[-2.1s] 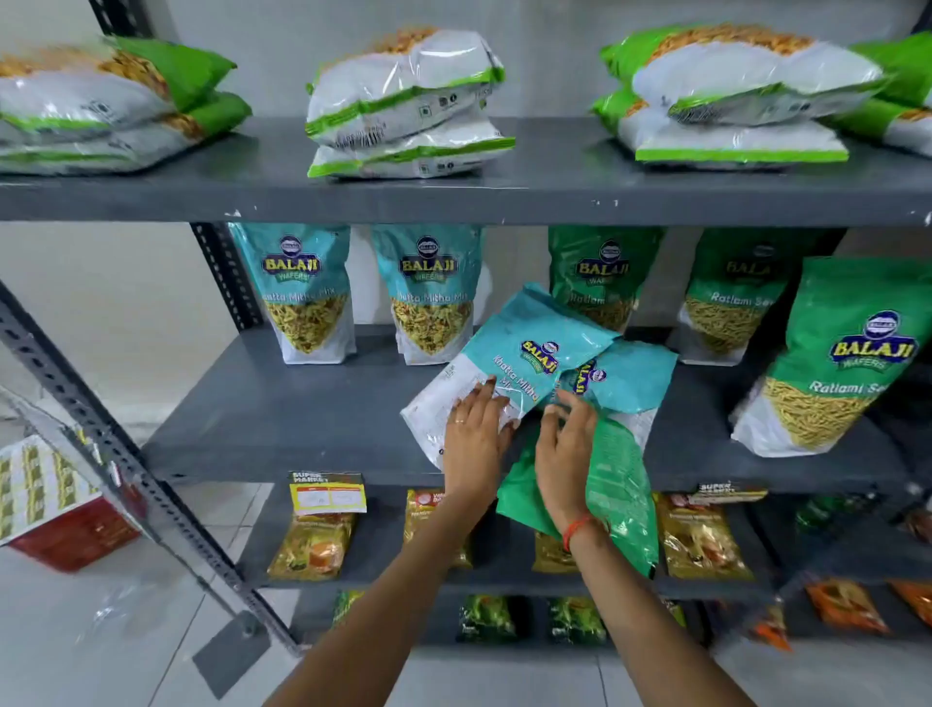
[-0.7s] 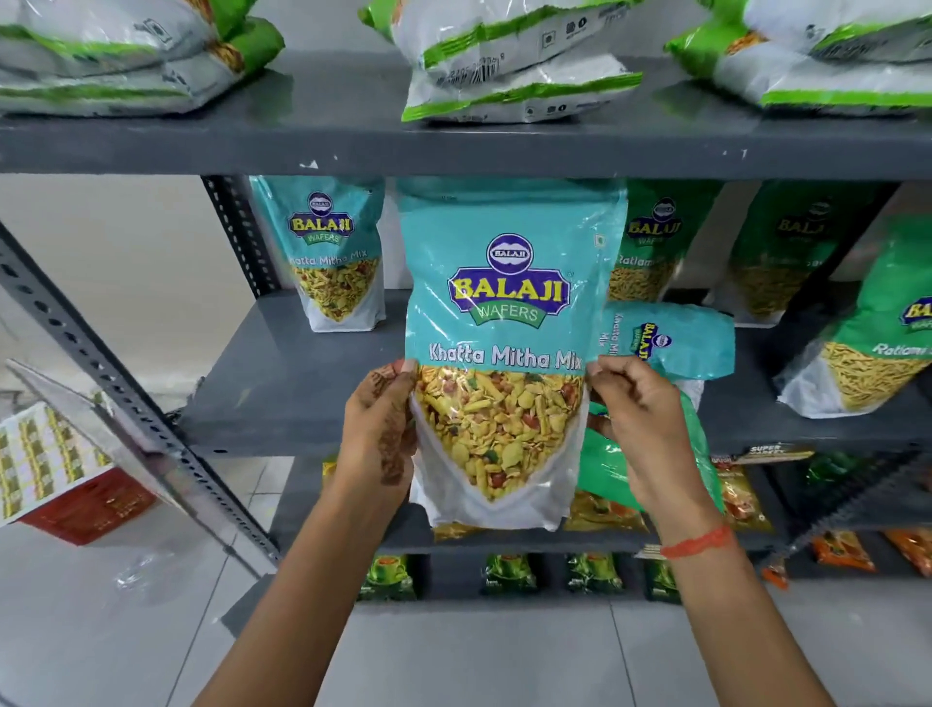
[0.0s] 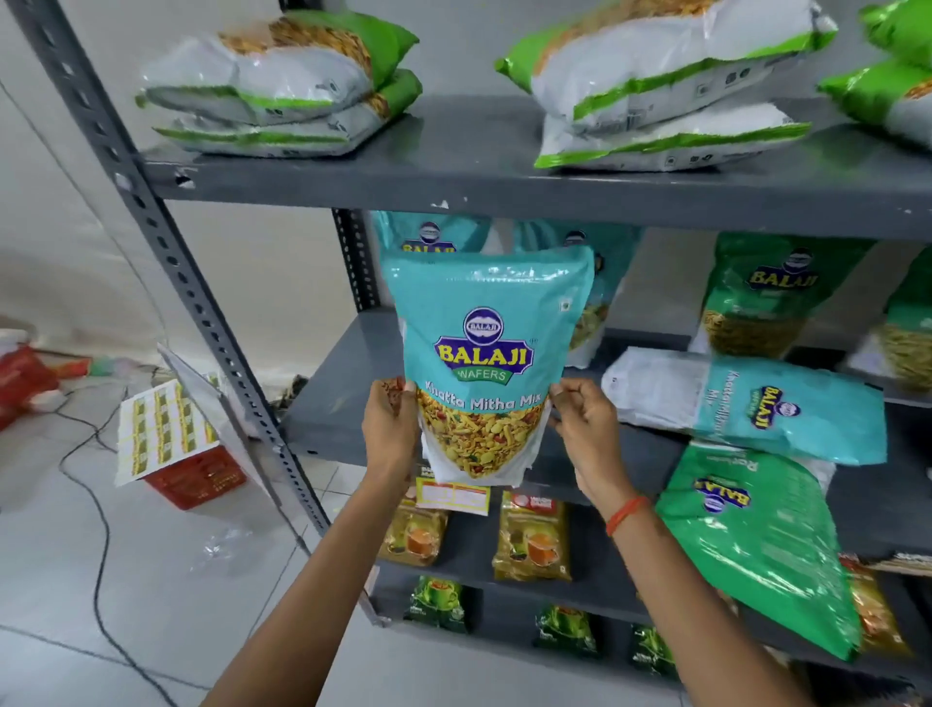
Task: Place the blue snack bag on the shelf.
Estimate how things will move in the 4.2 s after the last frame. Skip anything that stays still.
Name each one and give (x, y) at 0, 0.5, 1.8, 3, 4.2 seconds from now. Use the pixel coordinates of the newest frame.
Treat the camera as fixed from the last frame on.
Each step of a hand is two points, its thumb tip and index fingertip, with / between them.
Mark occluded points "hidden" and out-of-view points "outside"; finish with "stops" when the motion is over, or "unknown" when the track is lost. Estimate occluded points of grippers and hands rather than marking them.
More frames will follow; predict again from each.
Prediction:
blue Balaji Khatta Mitha snack bag: (484, 367) (357, 335) (339, 336) stops
blue Balaji Khatta Mitha snack bag: (743, 404) (743, 404) (719, 405) (612, 377) (510, 350)
left hand: (400, 381)/(405, 391) (301, 344)/(300, 350) (690, 431)/(691, 406) (540, 373)/(539, 384) (530, 378)/(492, 335)
right hand: (546, 385)/(541, 388) (417, 350)/(408, 351) (724, 463)/(727, 449) (699, 401)/(693, 397) (618, 365)/(619, 348)

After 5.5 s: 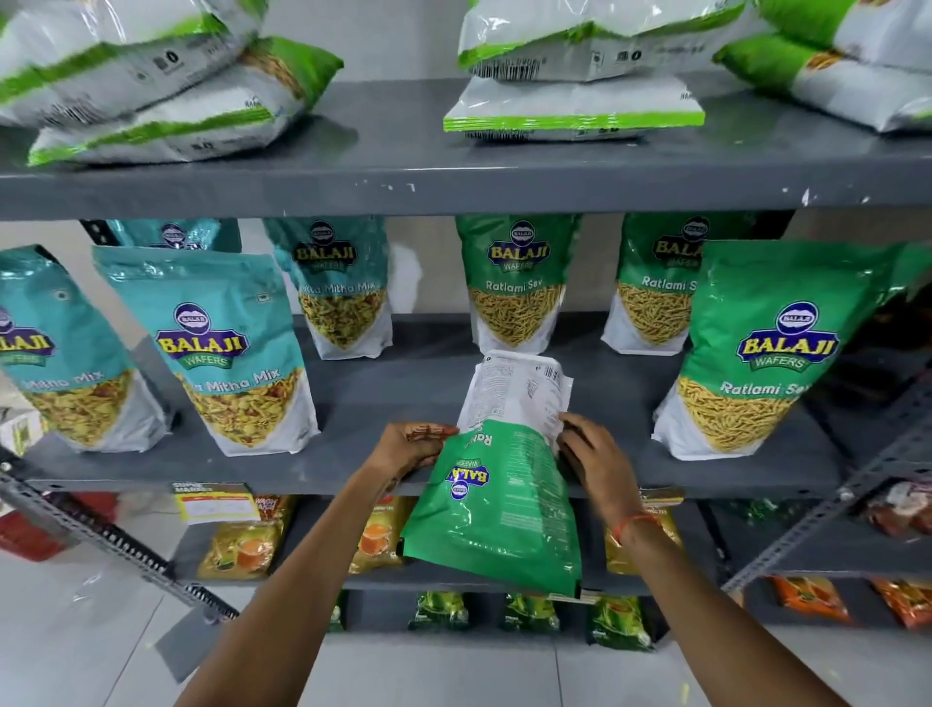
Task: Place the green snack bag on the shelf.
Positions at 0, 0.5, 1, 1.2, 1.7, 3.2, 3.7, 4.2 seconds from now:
green Balaji Ratlami Sev snack bag: (504, 469) (514, 384) (504, 361) (498, 381) (476, 356) (468, 358) stops
green Balaji Ratlami Sev snack bag: (769, 354) (769, 354) (769, 354) (769, 354) (769, 354) (722, 352) stops
left hand: (443, 450)/(447, 435) (439, 382)/(449, 374) (430, 365)/(435, 368) (416, 378)/(424, 380) (405, 368)/(412, 367) (691, 449)/(657, 413) stops
right hand: (560, 439)/(546, 425) (565, 401)/(561, 395) (565, 403)/(567, 406) (570, 419)/(572, 423) (537, 399)/(539, 401) (795, 409)/(756, 403) (774, 418)/(758, 413) (765, 415)/(755, 412)

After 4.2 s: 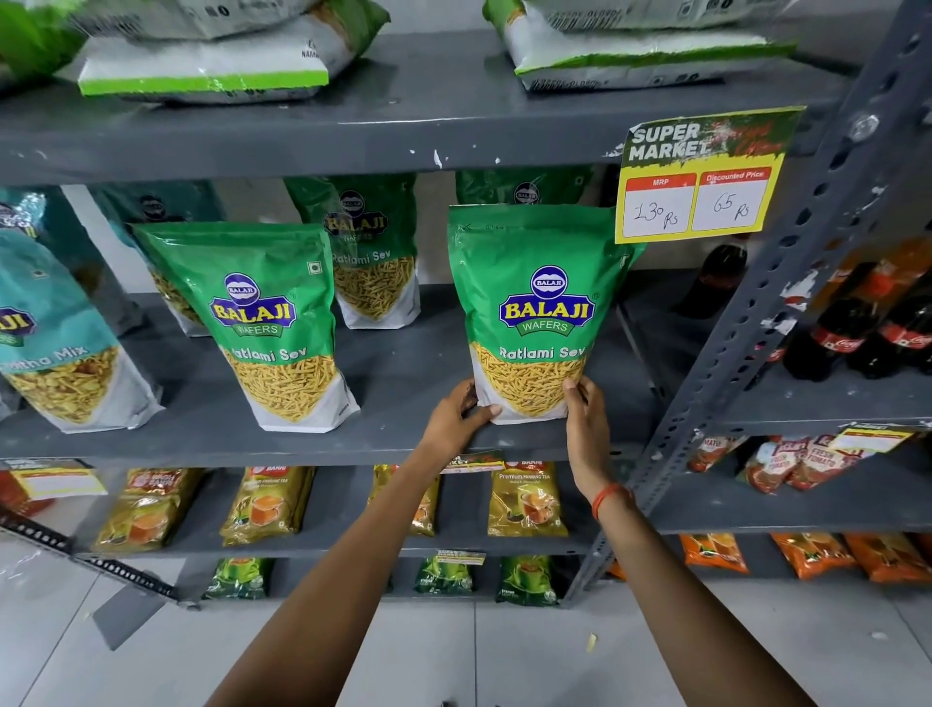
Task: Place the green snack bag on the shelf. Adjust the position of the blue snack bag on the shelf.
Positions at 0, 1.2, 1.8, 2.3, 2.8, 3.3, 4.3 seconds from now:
green Balaji Ratlami Sev snack bag: (264, 331) (321, 328) (364, 331) (364, 332) (367, 331) (373, 328) (442, 339)
left hand: (500, 411)/(487, 387) (277, 390)/(277, 388) (291, 383)/(299, 384) (292, 371)/(300, 378) (289, 370)/(295, 377) (330, 408)/(321, 383) outside
right hand: (566, 381)/(566, 378) (357, 375)/(343, 375) (404, 372)/(393, 371) (401, 353)/(391, 346) (405, 358)/(407, 358) (363, 377)/(380, 372) (56, 355)/(98, 332)

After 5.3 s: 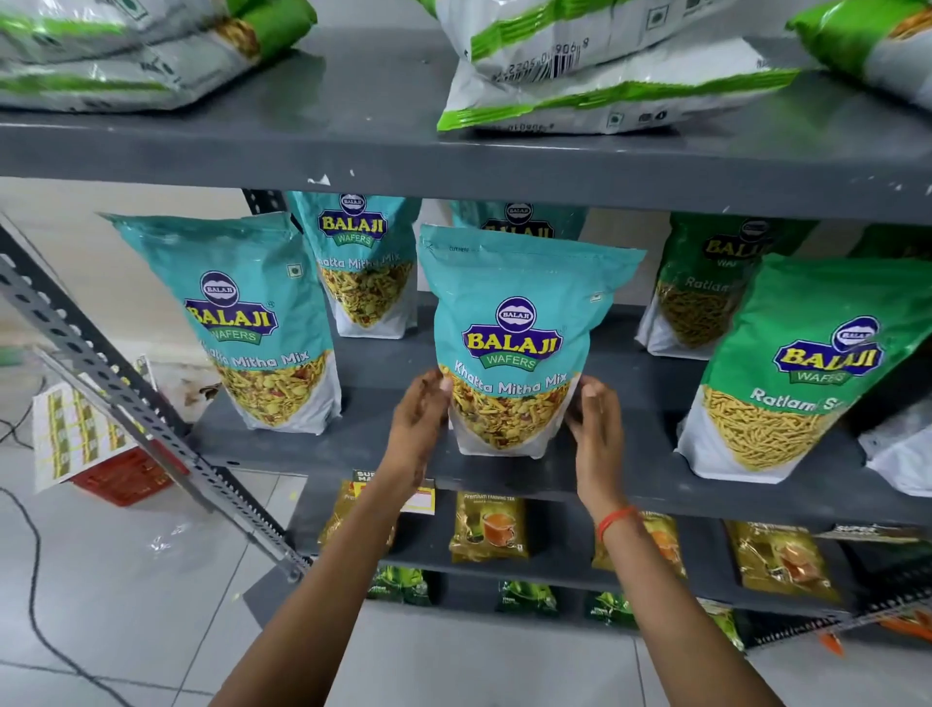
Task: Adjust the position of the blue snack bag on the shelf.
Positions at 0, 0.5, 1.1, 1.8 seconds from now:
blue Balaji Khatta Mitha snack bag: (245, 331) (245, 331) (245, 331) (317, 331)
left hand: (455, 382)/(456, 373) (436, 322)/(442, 319) (360, 307)/(313, 255) (237, 366)/(252, 355)
right hand: (587, 387)/(575, 380) (595, 342)/(588, 345) (433, 315)/(444, 280) (313, 369)/(328, 363)

